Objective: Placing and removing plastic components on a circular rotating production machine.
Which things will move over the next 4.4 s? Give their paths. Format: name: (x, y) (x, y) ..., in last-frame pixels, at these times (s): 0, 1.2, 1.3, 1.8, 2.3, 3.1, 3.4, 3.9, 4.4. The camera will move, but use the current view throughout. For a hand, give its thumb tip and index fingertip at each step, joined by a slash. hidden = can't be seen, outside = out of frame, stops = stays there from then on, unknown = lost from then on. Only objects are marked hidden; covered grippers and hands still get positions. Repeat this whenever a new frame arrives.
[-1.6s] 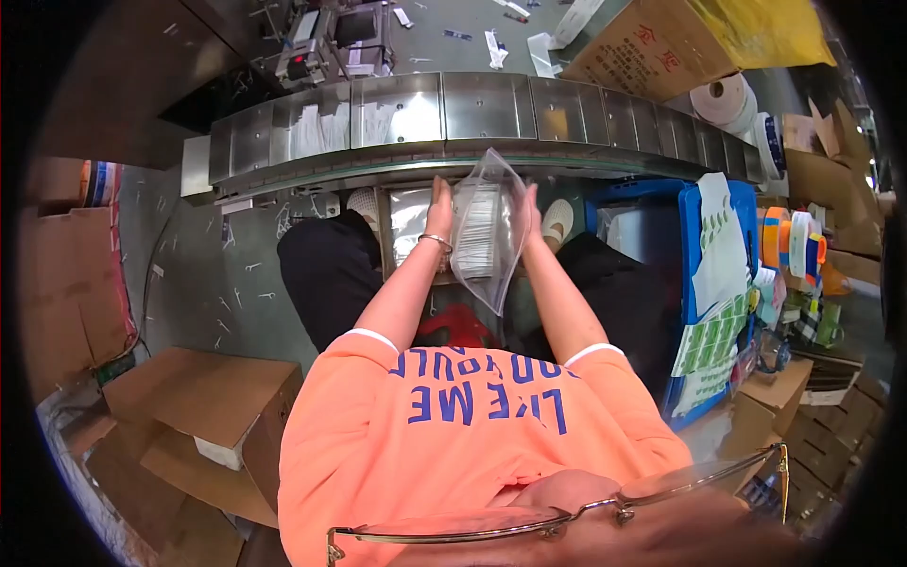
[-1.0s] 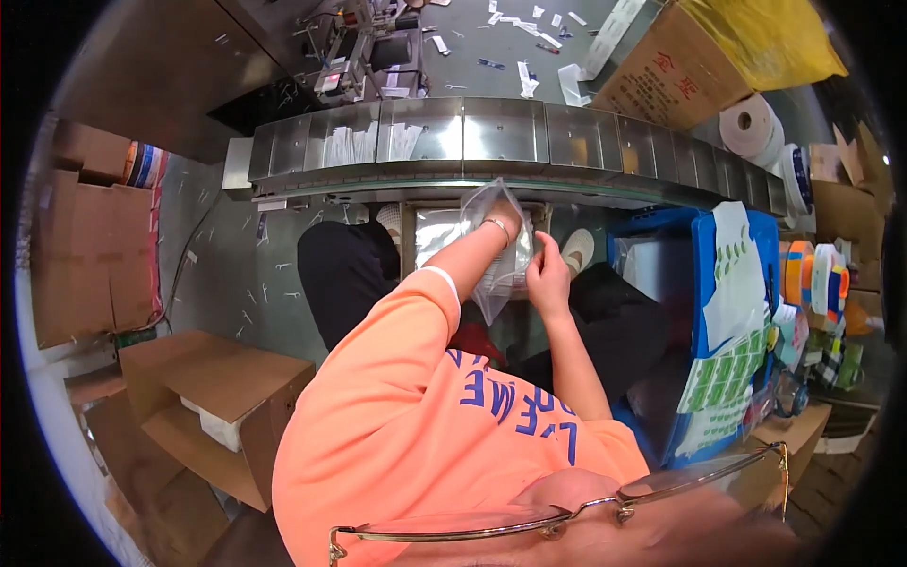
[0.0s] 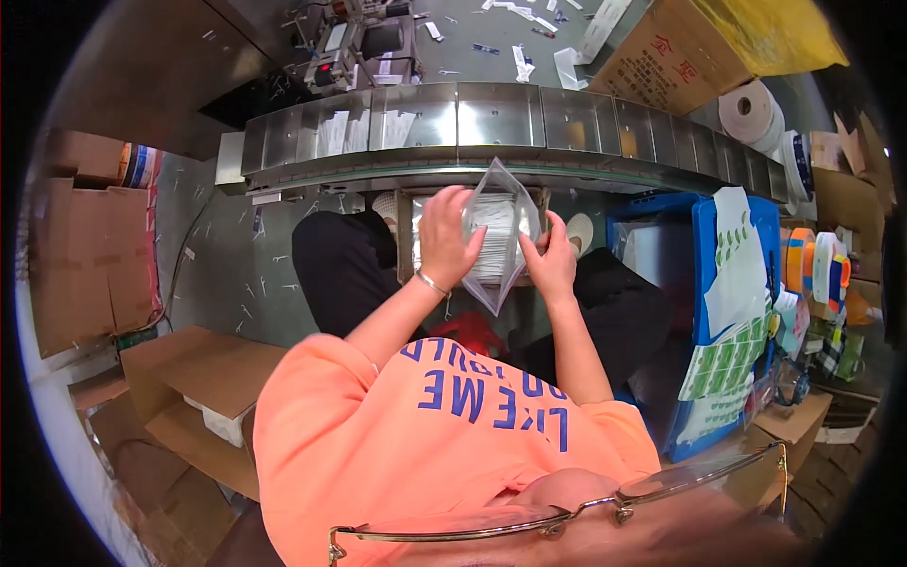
left hand: (483, 226)/(472, 200) (507, 210)/(504, 196) (502, 208)/(500, 194) (403, 232)/(428, 207) (344, 270)/(347, 258) (144, 310)/(148, 303) unknown
right hand: (538, 237)/(548, 217) (558, 261)/(565, 241) (552, 258)/(558, 236) (605, 279)/(604, 261) (603, 290)/(593, 278) (100, 60)/(104, 59) unknown

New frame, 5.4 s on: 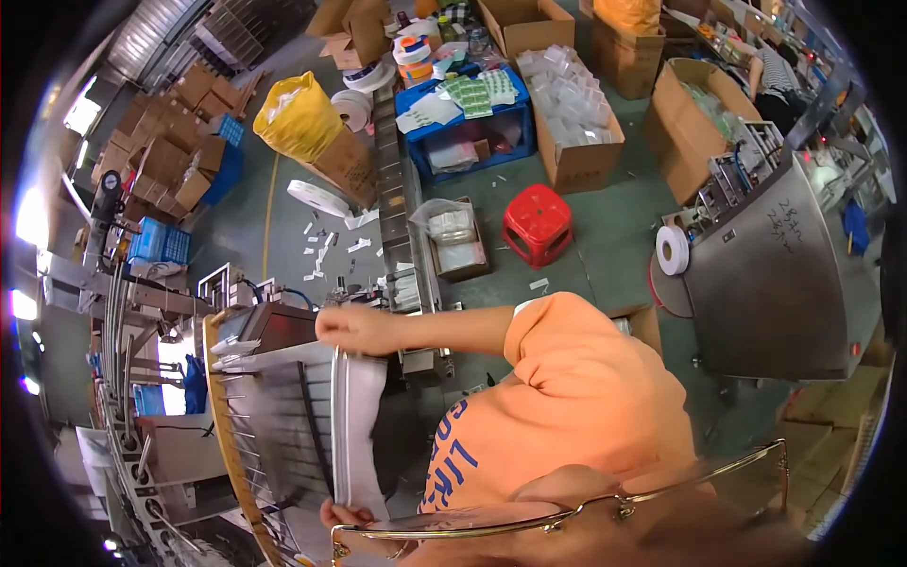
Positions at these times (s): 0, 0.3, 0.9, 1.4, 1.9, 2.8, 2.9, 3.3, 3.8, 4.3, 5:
long thin metal rod: (340, 425) (372, 414) (426, 529) (281, 554) (177, 516) (172, 501) (171, 505) (171, 495) (241, 423) (334, 336) (346, 331)
long bunch of white plastic picks: (359, 430) (388, 403) (442, 509) (293, 532) (188, 507) (187, 500) (185, 502) (183, 495) (184, 493) (184, 493) hidden
left hand: (331, 507)/(334, 502) (348, 482)/(341, 476) (353, 519)/(352, 514) (200, 516)/(170, 514) (371, 545)/(360, 547) (385, 538)/(383, 534) (384, 538)/(383, 535) (383, 539)/(383, 535) (384, 539)/(383, 537) (368, 520)/(365, 510) (355, 361)/(377, 359)
right hand: (324, 341)/(331, 341) (392, 306)/(384, 299) (550, 410)/(536, 420) (511, 492)/(435, 486) (192, 497)/(186, 483) (178, 488)/(213, 491) (177, 494)/(214, 494) (179, 479)/(213, 481) (376, 433)/(375, 441) (466, 307)/(440, 315) (311, 242)/(313, 251)

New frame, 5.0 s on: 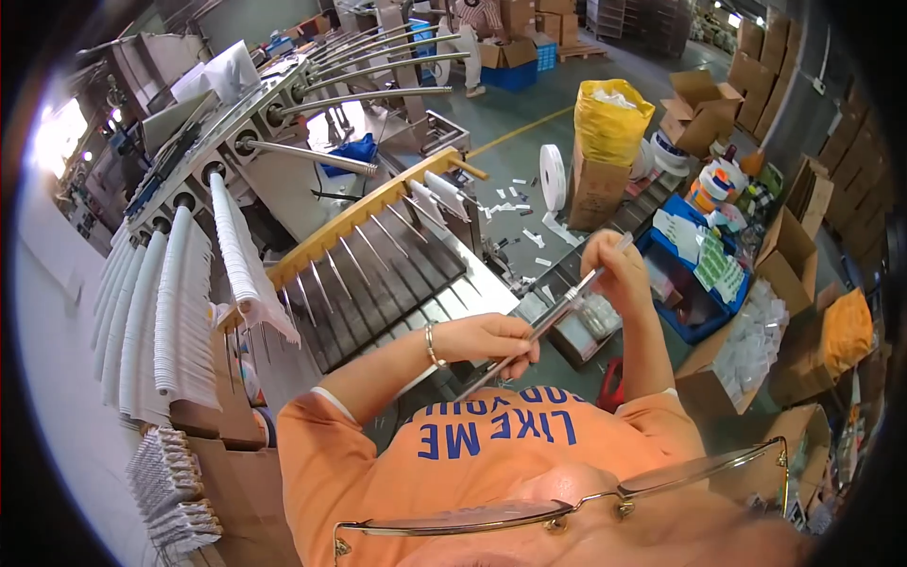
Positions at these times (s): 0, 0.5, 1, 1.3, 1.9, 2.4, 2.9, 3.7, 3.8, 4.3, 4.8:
long thin metal rod: (547, 319) (489, 219) (496, 249) (498, 245) (528, 240) (431, 336) (375, 304) stops
bunch of white plastic picks: (442, 198) (442, 198) (441, 195) (478, 236) (524, 249) (432, 358) (384, 319) stops
wooden rack with mostly bare metal pins: (354, 215) (354, 215) (354, 215) (354, 215) (354, 215) (354, 215) (346, 224) (244, 541) outside outside outside
left hand: (526, 342)/(533, 357) (508, 254)/(524, 253) (411, 202)/(419, 205) (455, 233)/(466, 224) (463, 229)/(473, 215) (379, 377)/(378, 369) (260, 352)/(255, 338) outside outside outside outside
right hand: (609, 248)/(598, 250) (533, 324)/(529, 309) (572, 305)/(564, 290) (565, 298)/(561, 282) (601, 279)/(591, 273) (503, 297)/(498, 303) (460, 195)/(462, 166) (314, 521)/(307, 511) (287, 556)/(287, 551) outside (236, 520)/(236, 522)

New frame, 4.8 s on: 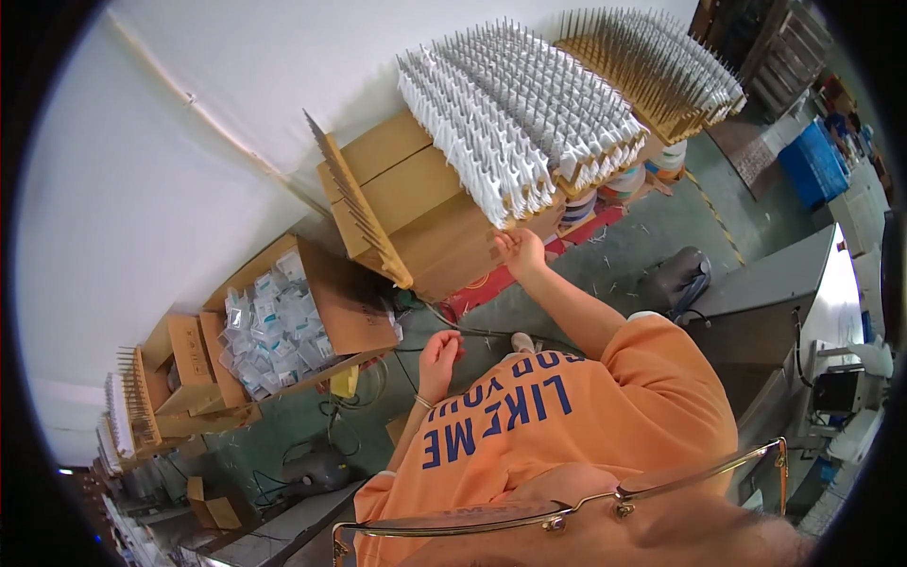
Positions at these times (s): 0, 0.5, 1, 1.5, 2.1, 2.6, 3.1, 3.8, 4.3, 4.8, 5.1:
wooden pin rack full of white picks: (451, 146) (432, 161) (438, 225) (541, 306) (693, 436) (765, 495) (777, 479) (788, 475) (792, 466) (777, 435) (775, 448)
left hand: (453, 342)/(458, 336) (456, 358)/(460, 354) (409, 341)/(387, 305) (380, 237)/(369, 199) (672, 250)/(676, 231) (759, 435)/(758, 433) (770, 448)/(775, 440) (793, 491)/(801, 492) (794, 473)/(800, 473) (759, 469)/(767, 462) (737, 482)/(750, 474)
right hand: (517, 228)/(510, 225) (469, 227)/(464, 224) (510, 305)/(505, 293) (609, 419)/(612, 394) (709, 557)/(712, 533) (779, 555)/(783, 548) (792, 541)/(794, 535) (801, 526)/(803, 519) (799, 529)/(803, 520) (762, 535)/(770, 530) (745, 542)/(756, 538)

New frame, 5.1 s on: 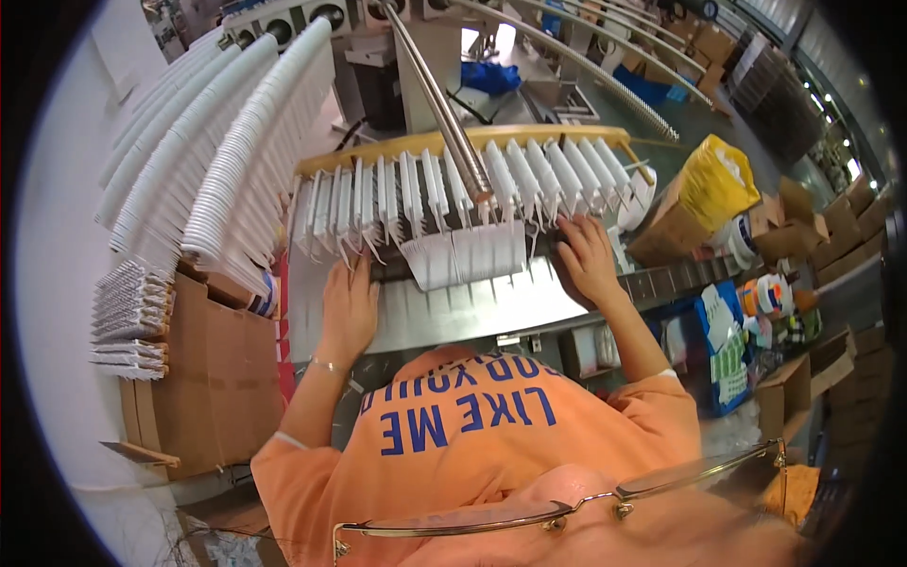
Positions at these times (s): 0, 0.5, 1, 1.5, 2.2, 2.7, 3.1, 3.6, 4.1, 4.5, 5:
long thin metal rod: (465, 235) (455, 297) (344, 325) (343, 353) (322, 366) (328, 368) (332, 360) (335, 362) (338, 363) (316, 352) (311, 344)
bunch of white plastic picks: (465, 255) (455, 303) (333, 352) (338, 391) (314, 391) (322, 399) (325, 398) (329, 395) (332, 393) (303, 371) (299, 367)
wooden pin rack full of white picks: (461, 181) (461, 181) (461, 181) (493, 188) (494, 181) (495, 175) (473, 166) (468, 163) (449, 172) (458, 180) (471, 171)
left hand: (369, 283)/(367, 262) (351, 293)/(354, 289) (269, 255)/(282, 258) (330, 167)/(338, 162) (358, 166)/(365, 164) (379, 151)/(394, 144) (371, 141)/(369, 142) (358, 147)/(368, 140) (334, 115)/(354, 115) (322, 179)/(337, 168) (309, 218)/(303, 178)
right hand: (568, 242)/(568, 222) (559, 297)/(562, 291) (437, 430)/(424, 418) (369, 505)/(382, 484) (354, 500)/(358, 483) (359, 507)/(369, 487) (369, 505)/(378, 486) unknown

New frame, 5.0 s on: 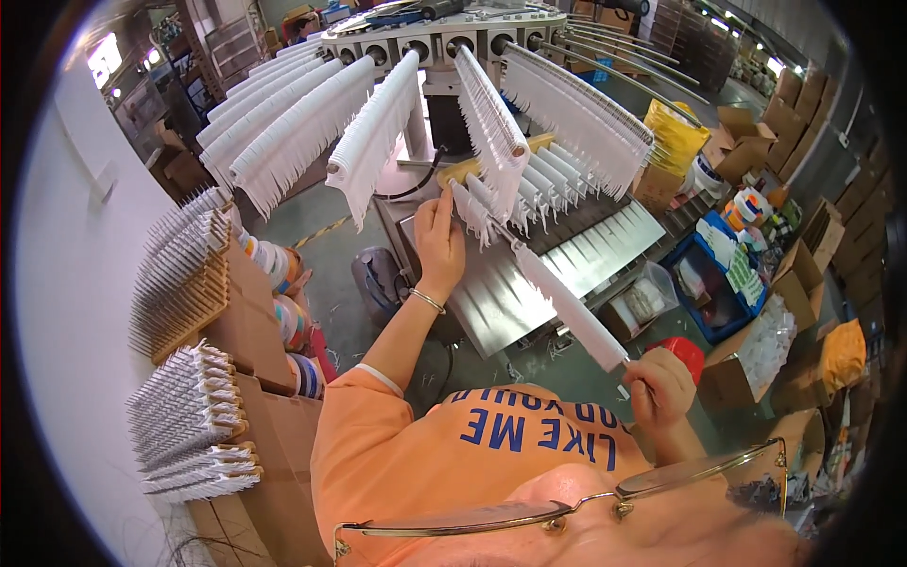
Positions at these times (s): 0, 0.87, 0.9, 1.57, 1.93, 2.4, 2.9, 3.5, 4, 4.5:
long thin metal rod: (560, 291) (571, 291) (579, 298) (666, 349) (739, 278) (723, 300) (715, 323) (699, 343) (765, 216) (654, 97)
bunch of white plastic picks: (568, 306) (569, 304) (577, 307) (667, 354) (741, 271) (720, 312) (709, 332) (692, 355) (754, 230) (634, 109)
left hand: (449, 226)/(447, 186) (486, 262)/(498, 227) (489, 263)/(502, 229) (578, 345)/(566, 361) (701, 345)/(705, 350) (731, 334)/(739, 328) (701, 239)/(709, 228) (648, 270)/(654, 270) (675, 129)/(696, 113) (602, 283)/(617, 266)
right hand: (636, 374)/(634, 365) (661, 358)/(659, 349) (665, 359)/(663, 352) (756, 349)/(756, 341) (689, 359)/(699, 357) (735, 374)/(741, 368) (743, 395)/(749, 389) (760, 397)/(761, 389) (823, 313)/(814, 302) (738, 155)/(728, 144)

